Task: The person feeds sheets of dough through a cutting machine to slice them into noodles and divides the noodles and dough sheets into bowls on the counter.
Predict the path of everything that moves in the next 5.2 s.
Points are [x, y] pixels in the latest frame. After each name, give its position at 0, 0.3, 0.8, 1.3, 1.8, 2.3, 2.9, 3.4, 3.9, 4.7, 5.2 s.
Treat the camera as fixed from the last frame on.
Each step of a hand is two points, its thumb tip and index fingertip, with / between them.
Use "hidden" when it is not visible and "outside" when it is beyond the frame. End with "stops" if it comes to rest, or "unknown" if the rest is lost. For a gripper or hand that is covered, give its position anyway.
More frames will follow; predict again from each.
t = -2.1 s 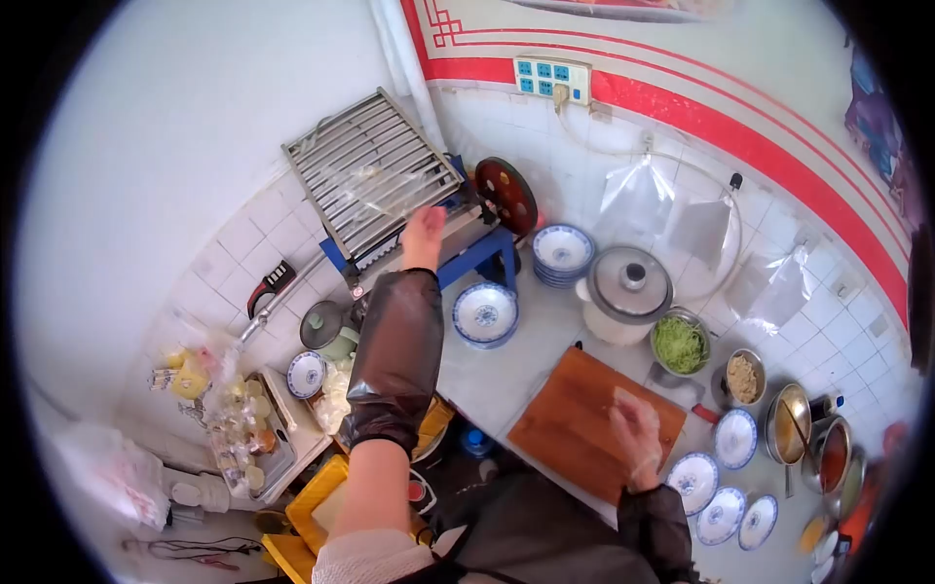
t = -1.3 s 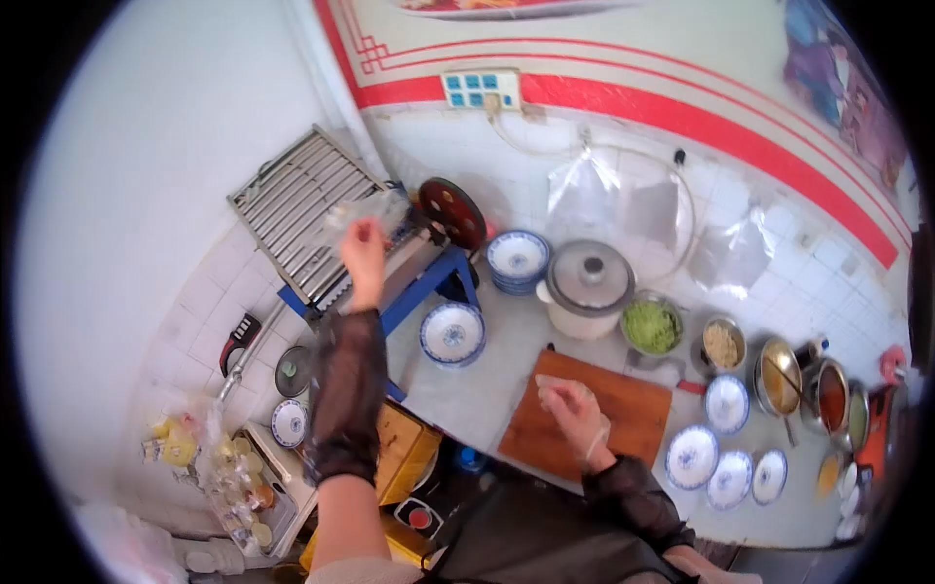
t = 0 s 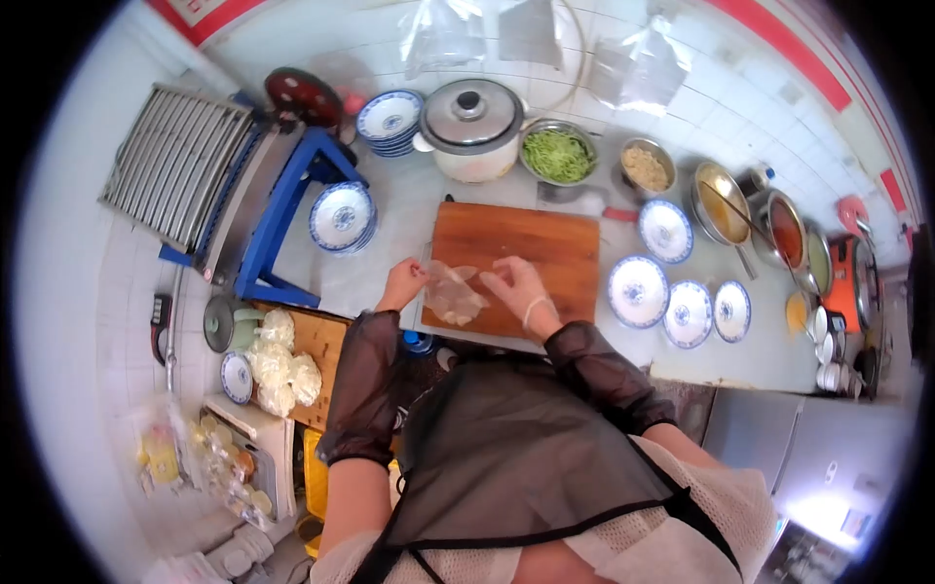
blue-and-white bowl: [340, 215] [340, 215] [340, 215] [340, 215] [340, 215] [340, 215] [356, 204] [397, 253] [379, 252] [376, 251] [388, 255]
short stack of blue-and-white bowls: [358, 244] [358, 244] [358, 244] [358, 244] [358, 244] [358, 244] [343, 229] [403, 180] stops
black power plug with cord: hidden hidden hidden hidden hidden hidden hidden hidden [257, 82] outside outside
left hand: [431, 277]/[421, 270] [452, 271]/[461, 267] [439, 244]/[481, 228] [391, 237]/[422, 220] [326, 237]/[361, 236] [309, 253]/[340, 231] [320, 235]/[329, 239] [367, 197]/[361, 190] [255, 91]/[255, 90] outside [338, 132]/[351, 127]
right hand: [486, 279]/[498, 268] [460, 288]/[462, 267] [472, 294]/[468, 284] [428, 337]/[423, 339] [356, 283]/[348, 247] [330, 296]/[329, 297] [373, 196]/[379, 189] [414, 250]/[418, 245] [401, 258]/[410, 256] [396, 253]/[407, 255] [412, 262]/[413, 265]

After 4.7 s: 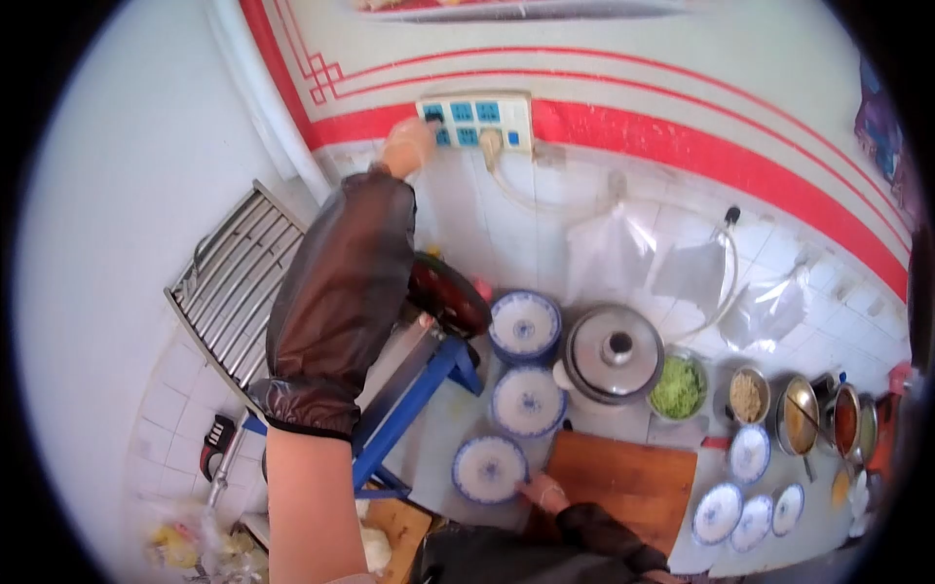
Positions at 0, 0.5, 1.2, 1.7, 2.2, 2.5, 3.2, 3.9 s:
blue-and-white bowl: [752, 521] [752, 521] [766, 500] [767, 505] hidden hidden hidden hidden
black power plug with cord: [434, 120] [489, 172] hidden hidden hidden hidden hidden hidden
left hand: [437, 132]/[429, 132] [532, 422]/[539, 408] [653, 522]/[653, 522] outside outside outside unknown
right hand: [517, 485]/[524, 483] [531, 494]/[528, 494] [750, 524]/[747, 526] [744, 510]/[738, 519] outside outside outside outside

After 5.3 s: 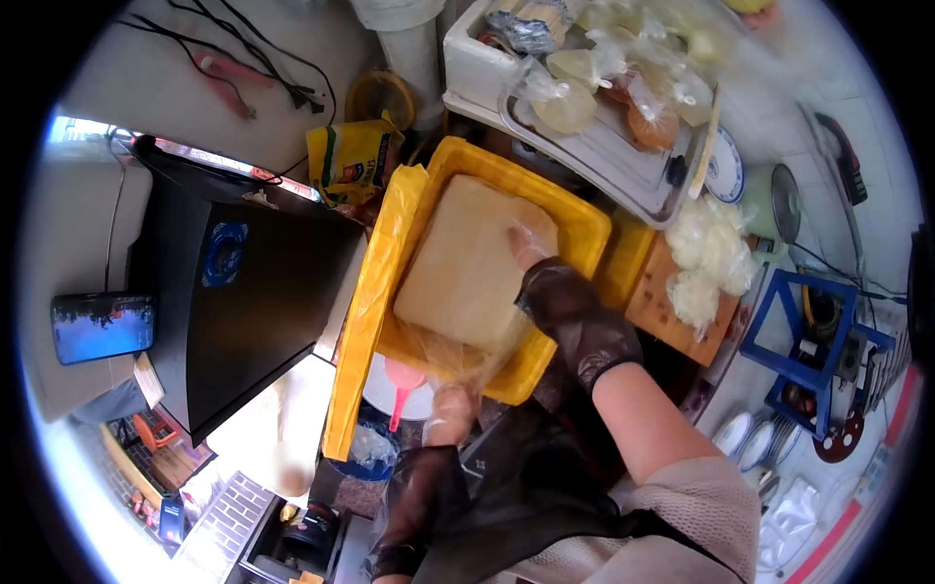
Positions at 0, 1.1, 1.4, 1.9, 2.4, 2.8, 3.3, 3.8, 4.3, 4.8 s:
clear plastic cover sheet: [465, 355] [472, 349] [471, 351] [459, 349] [466, 363] [508, 383] [508, 383] [508, 383] [503, 374] [497, 272]
stack of dough sheets: [470, 266] [471, 263] [468, 263] [456, 284] [454, 424] outside [702, 543] [679, 509] stops
left hand: [477, 390]/[474, 384] [458, 377]/[449, 376] [462, 377]/[452, 375] [459, 375]/[450, 373] [434, 398]/[445, 393] [570, 537]/[585, 516] [717, 545]/[726, 529] [656, 508]/[664, 501] [514, 387]/[514, 369] [476, 278]/[476, 257]
right hand: [512, 232]/[513, 227] [512, 228]/[507, 225] [508, 232]/[504, 229] [461, 324]/[460, 317] [467, 489]/[466, 462] outside outside [641, 551]/[640, 545] [526, 341]/[528, 314] [534, 232]/[536, 218]

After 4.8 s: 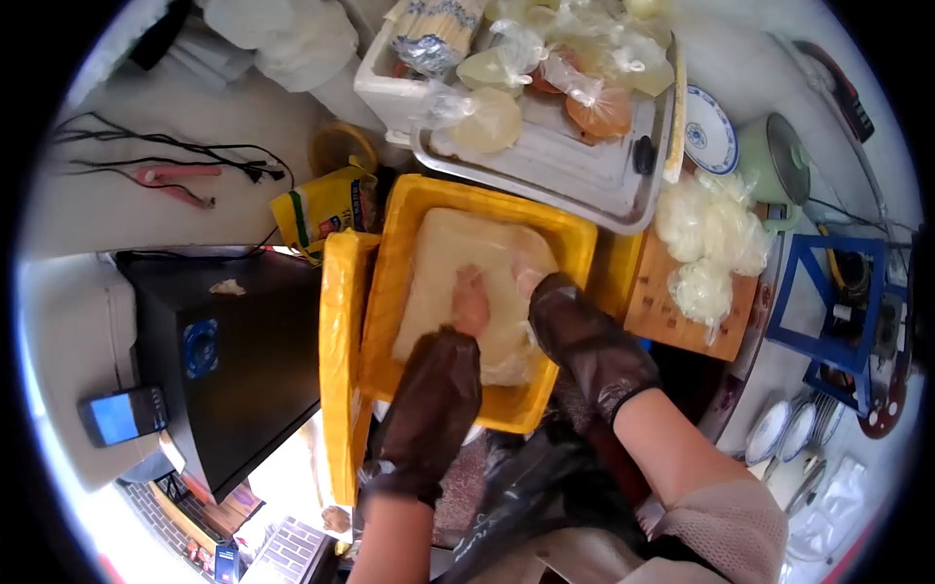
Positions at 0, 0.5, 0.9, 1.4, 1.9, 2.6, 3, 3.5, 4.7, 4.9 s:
clear plastic cover sheet: [489, 299] [488, 286] [483, 281] [483, 296] [489, 313] stops
thin dough sheet: hidden hidden hidden hidden [463, 330] [486, 534] outside hidden hidden hidden
left hand: [464, 311]/[461, 290] [433, 290]/[423, 275] [448, 227]/[444, 221] [465, 279]/[466, 279] [477, 356]/[480, 352] [425, 515]/[440, 509] outside unknown
right hand: [517, 252]/[517, 236] [522, 241]/[521, 230] [516, 240]/[515, 231] [510, 247]/[508, 240] [520, 287]/[520, 285] [512, 538]/[511, 533] outside unknown

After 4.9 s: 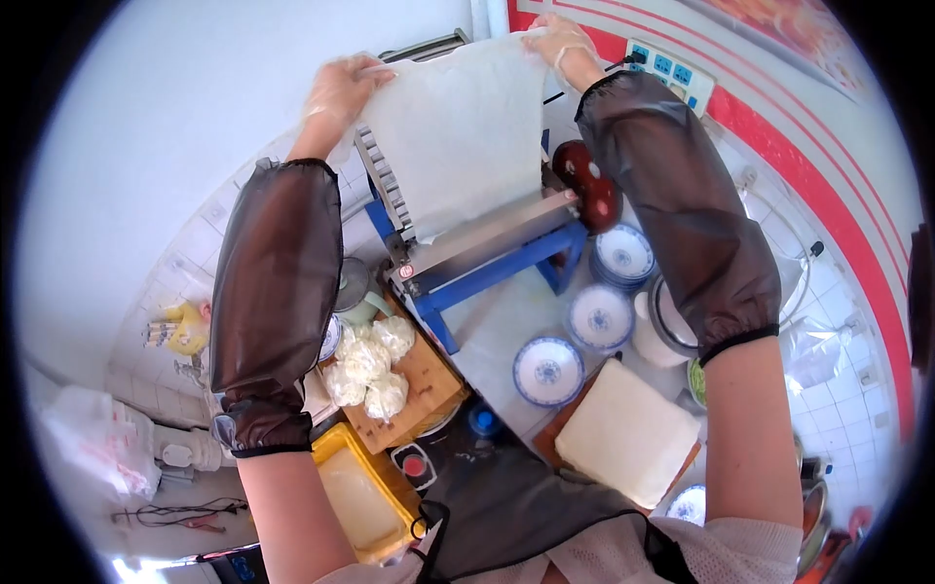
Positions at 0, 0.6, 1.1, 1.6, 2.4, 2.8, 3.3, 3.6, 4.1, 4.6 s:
thin dough sheet: [459, 134] [466, 151] [470, 155] [474, 168] [482, 188] [486, 197] [485, 215] [501, 252] [523, 306] [518, 305]
left hand: [392, 75]/[378, 70] [402, 110]/[389, 106] [413, 132]/[402, 129] [420, 154]/[413, 154] [437, 190]/[429, 189] [434, 207]/[432, 200] [488, 286]/[479, 279] [507, 295]/[497, 276] [495, 306]/[491, 300] [513, 305]/[517, 298]
right hand: [527, 40]/[537, 29] [526, 55]/[537, 45] [522, 76]/[528, 66] [516, 98]/[526, 89] [516, 143]/[522, 140] [521, 167]/[524, 163] [524, 255]/[526, 246] [495, 276]/[494, 263] [511, 263]/[513, 253] [526, 306]/[526, 296]

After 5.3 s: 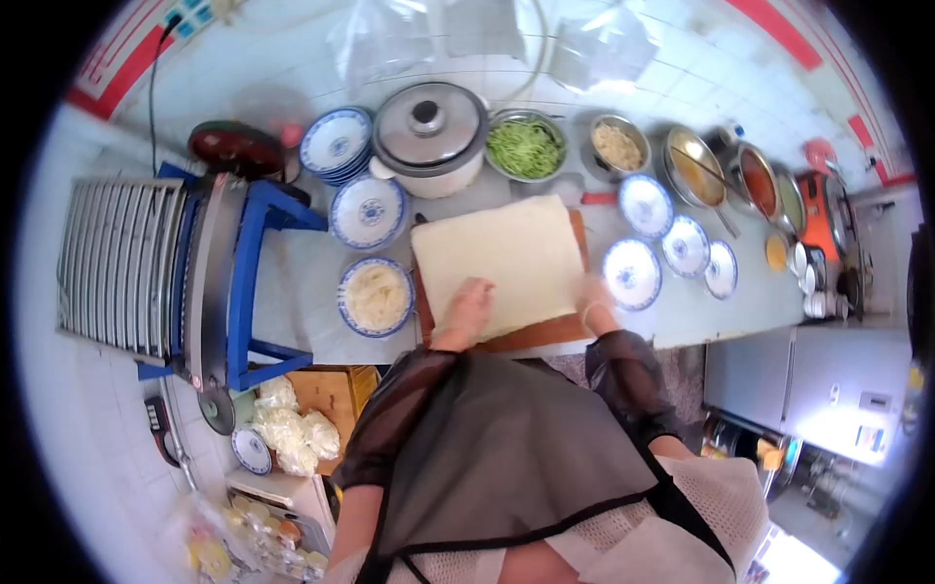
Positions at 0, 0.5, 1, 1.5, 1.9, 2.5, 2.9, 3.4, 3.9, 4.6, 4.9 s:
thin dough sheet: [500, 267] [521, 266] [537, 265] [530, 262] [503, 265] [435, 297] [350, 337] [177, 329] [94, 274] [113, 273] [116, 280]
left hand: [488, 299]/[486, 290] [584, 294]/[578, 289] [553, 277]/[553, 274] [501, 260]/[508, 252] [454, 282]/[460, 279] [386, 330]/[382, 322] [290, 375]/[288, 366] [115, 436]/[106, 414] unknown
right hand: [578, 285]/[580, 280] [591, 287]/[588, 292] [574, 291]/[584, 287] [557, 241]/[555, 223] [519, 198]/[513, 196] [429, 236]/[426, 232] [300, 245]/[300, 244] [60, 219]/[70, 203] unknown

